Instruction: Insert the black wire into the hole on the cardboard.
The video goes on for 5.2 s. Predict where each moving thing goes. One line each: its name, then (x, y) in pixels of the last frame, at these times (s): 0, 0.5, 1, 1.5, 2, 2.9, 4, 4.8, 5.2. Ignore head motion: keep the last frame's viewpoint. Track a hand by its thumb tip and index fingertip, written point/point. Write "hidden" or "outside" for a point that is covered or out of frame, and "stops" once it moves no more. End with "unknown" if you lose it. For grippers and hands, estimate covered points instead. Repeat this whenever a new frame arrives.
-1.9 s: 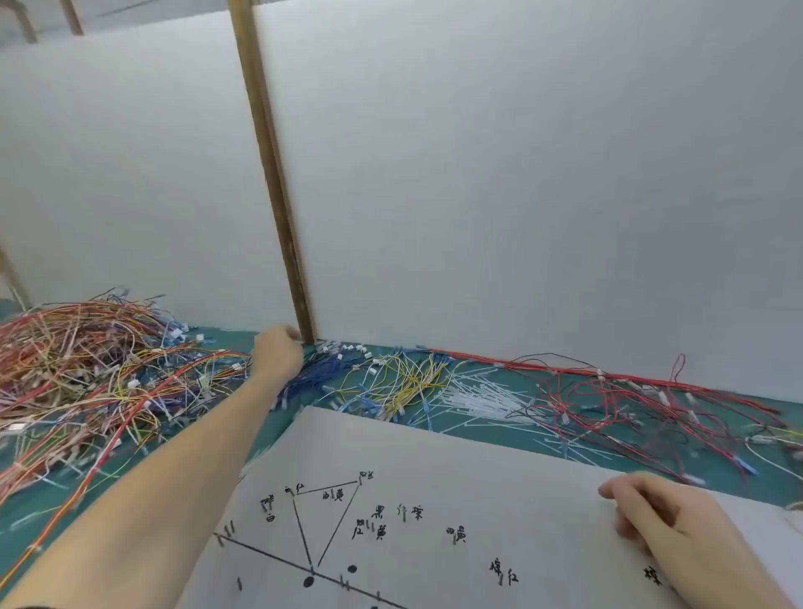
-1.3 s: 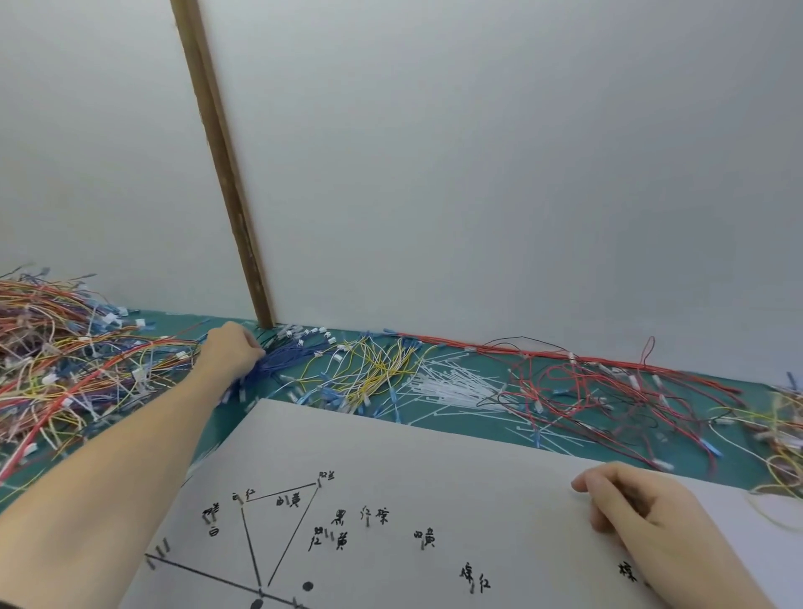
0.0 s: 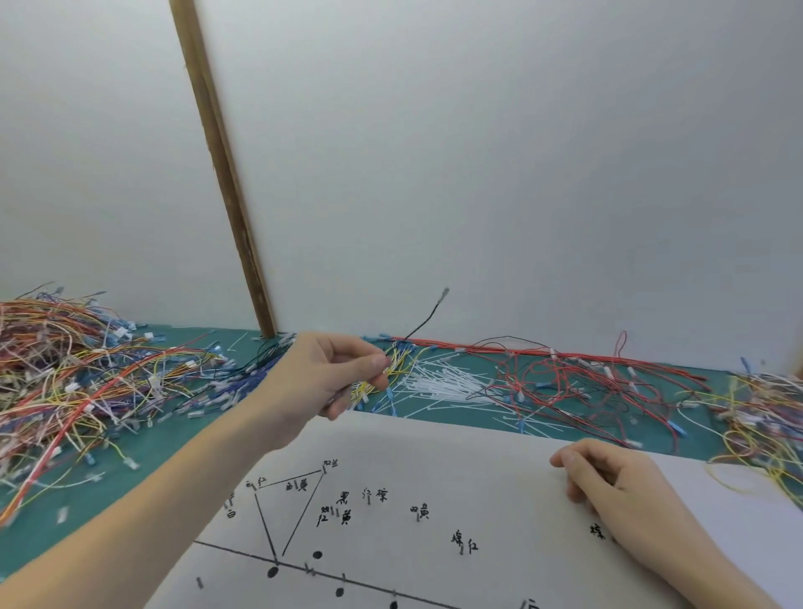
black wire: (391, 352) (415, 418) (455, 599) outside outside outside outside outside outside
white cardboard with drawn diagram: (477, 540) (477, 540) (477, 540) (477, 540) (506, 597) outside outside stops
left hand: (385, 361)/(383, 367) (405, 423)/(402, 430) (445, 605)/outside (274, 537)/(279, 541) (224, 505)/(225, 516) (337, 508)/(334, 527) (456, 554)/(450, 510) (460, 549)/(472, 512) (461, 536)/(472, 512)
right hand: (565, 457)/(551, 463) (558, 465)/(545, 474) (500, 535)/(483, 514) (417, 529)/(404, 539) (417, 556)/(414, 576) (547, 564)/(555, 593) (450, 513)/(449, 514) outside outside

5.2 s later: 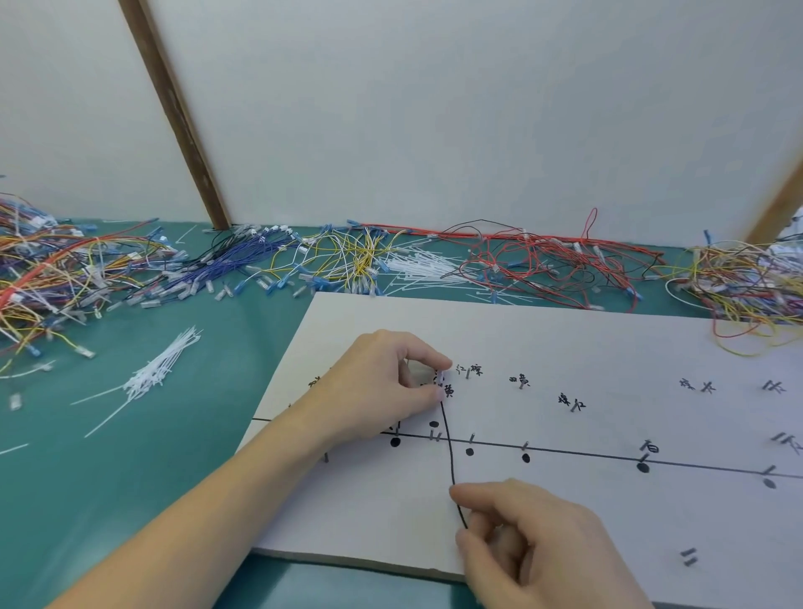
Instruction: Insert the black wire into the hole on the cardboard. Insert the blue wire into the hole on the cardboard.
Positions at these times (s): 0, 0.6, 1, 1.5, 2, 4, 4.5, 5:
black wire: (450, 460) (440, 466) (441, 463) (440, 458) (439, 428) hidden hidden hidden
left hand: (441, 386)/(451, 365) (425, 375)/(449, 380) (442, 391)/(452, 384) stops
right hand: (452, 530)/(434, 501) (455, 608)/(442, 538) outside/(433, 548) (414, 488)/(411, 462) (421, 481)/(421, 486) unknown

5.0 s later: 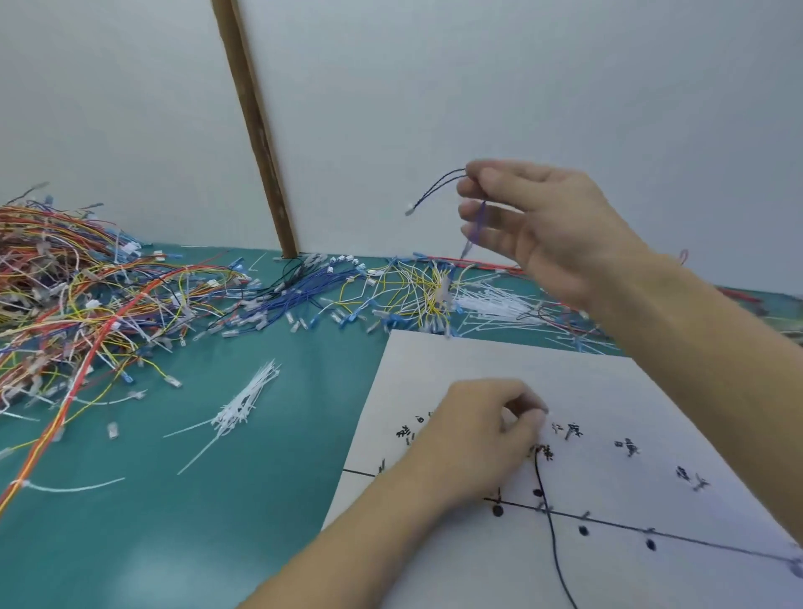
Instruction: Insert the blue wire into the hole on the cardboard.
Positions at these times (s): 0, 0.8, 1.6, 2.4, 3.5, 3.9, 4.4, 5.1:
blue wire with white connector: hidden (560, 468) (554, 471) (558, 476) (560, 510) (540, 491) (537, 492) (504, 495)

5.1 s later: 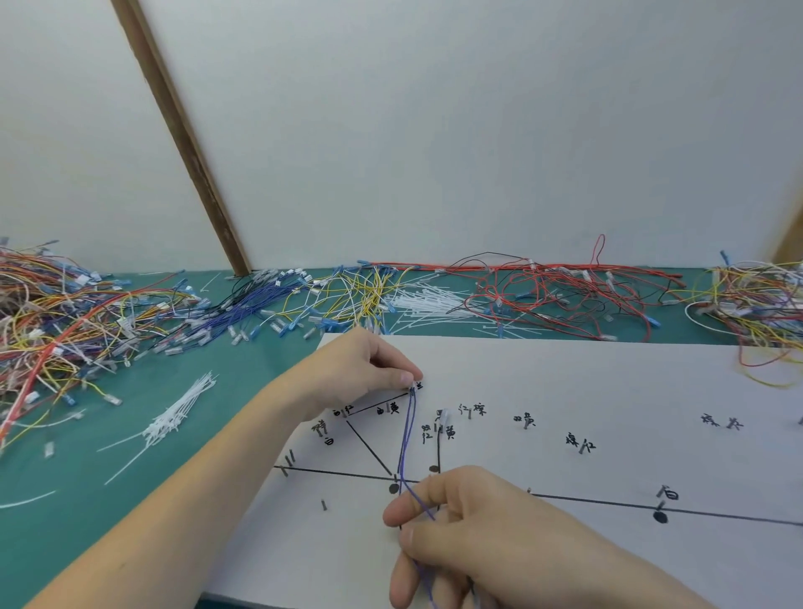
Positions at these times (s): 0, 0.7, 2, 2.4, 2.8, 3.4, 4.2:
blue wire with white connector: (403, 477) (399, 485) (400, 477) (396, 478) (399, 476) (387, 483) (377, 472)
left hand: (409, 380)/(418, 376) (401, 372)/(415, 375) (401, 476)/(411, 475) (393, 483)/(404, 470) (389, 480)/(410, 474) (305, 445)/(315, 435) (312, 432)/(329, 423)
right hand: (400, 529)/(384, 517) (394, 551)/(374, 536) (410, 497)/(419, 537) (422, 460)/(401, 454) (412, 477)/(388, 479) (405, 488)/(429, 515) (404, 502)/(368, 467)

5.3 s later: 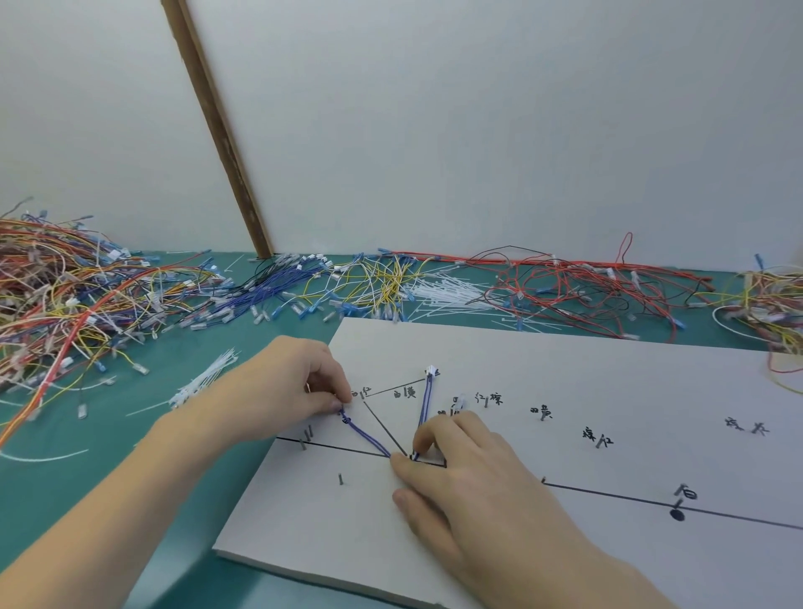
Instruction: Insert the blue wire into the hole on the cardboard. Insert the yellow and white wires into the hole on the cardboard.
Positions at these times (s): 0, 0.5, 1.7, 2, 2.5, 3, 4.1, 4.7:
blue wire with white connector: (390, 456) (397, 459) stops
yellow and white wire pair: hidden hidden (386, 185) (366, 214) (312, 216) (317, 173) hidden hidden
left hand: (339, 404)/(348, 402) (380, 319)/(375, 326) (359, 173)/(368, 177) (340, 210)/(351, 215) (266, 211)/(282, 204) (270, 179)/(269, 156) (352, 225)/(346, 228) (365, 299)/(366, 302)
right hand: (401, 483)/(388, 459) (401, 467)/(388, 470) (416, 444)/(404, 453) (415, 441)/(402, 450) (417, 439)/(404, 448) (419, 440)/(407, 449) (434, 426)/(423, 425) (429, 432)/(420, 438)

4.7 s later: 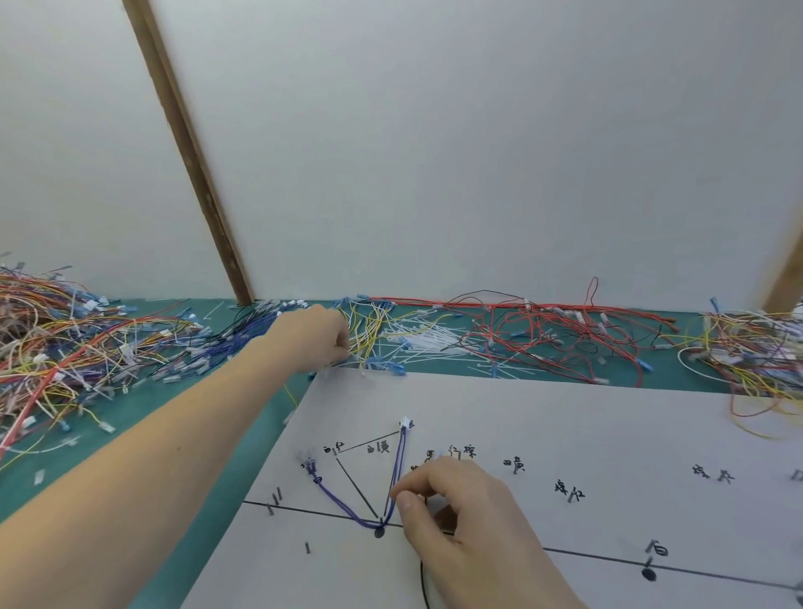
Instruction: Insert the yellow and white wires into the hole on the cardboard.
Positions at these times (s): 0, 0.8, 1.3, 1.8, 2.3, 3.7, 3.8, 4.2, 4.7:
yellow and white wire pair: hidden (312, 251) (492, 441) (491, 448) (460, 503) (432, 494) (428, 494) (410, 496) (406, 508)
left hand: (341, 349)/(343, 351) (312, 241)/(327, 241) (390, 391)/(426, 354) (331, 360)/(343, 361) (459, 378)/(452, 400) (416, 361)/(429, 366) (420, 361)/(431, 364) (396, 355)/(414, 355) (373, 411)/(380, 402)
right hand: (398, 494)/(389, 501) (408, 479)/(393, 478) (515, 387)/(461, 405) (501, 386)/(462, 435) (447, 422)/(418, 530) (413, 459)/(403, 464) (406, 469)/(411, 467) (390, 495)/(379, 499) (395, 519)/(392, 478)

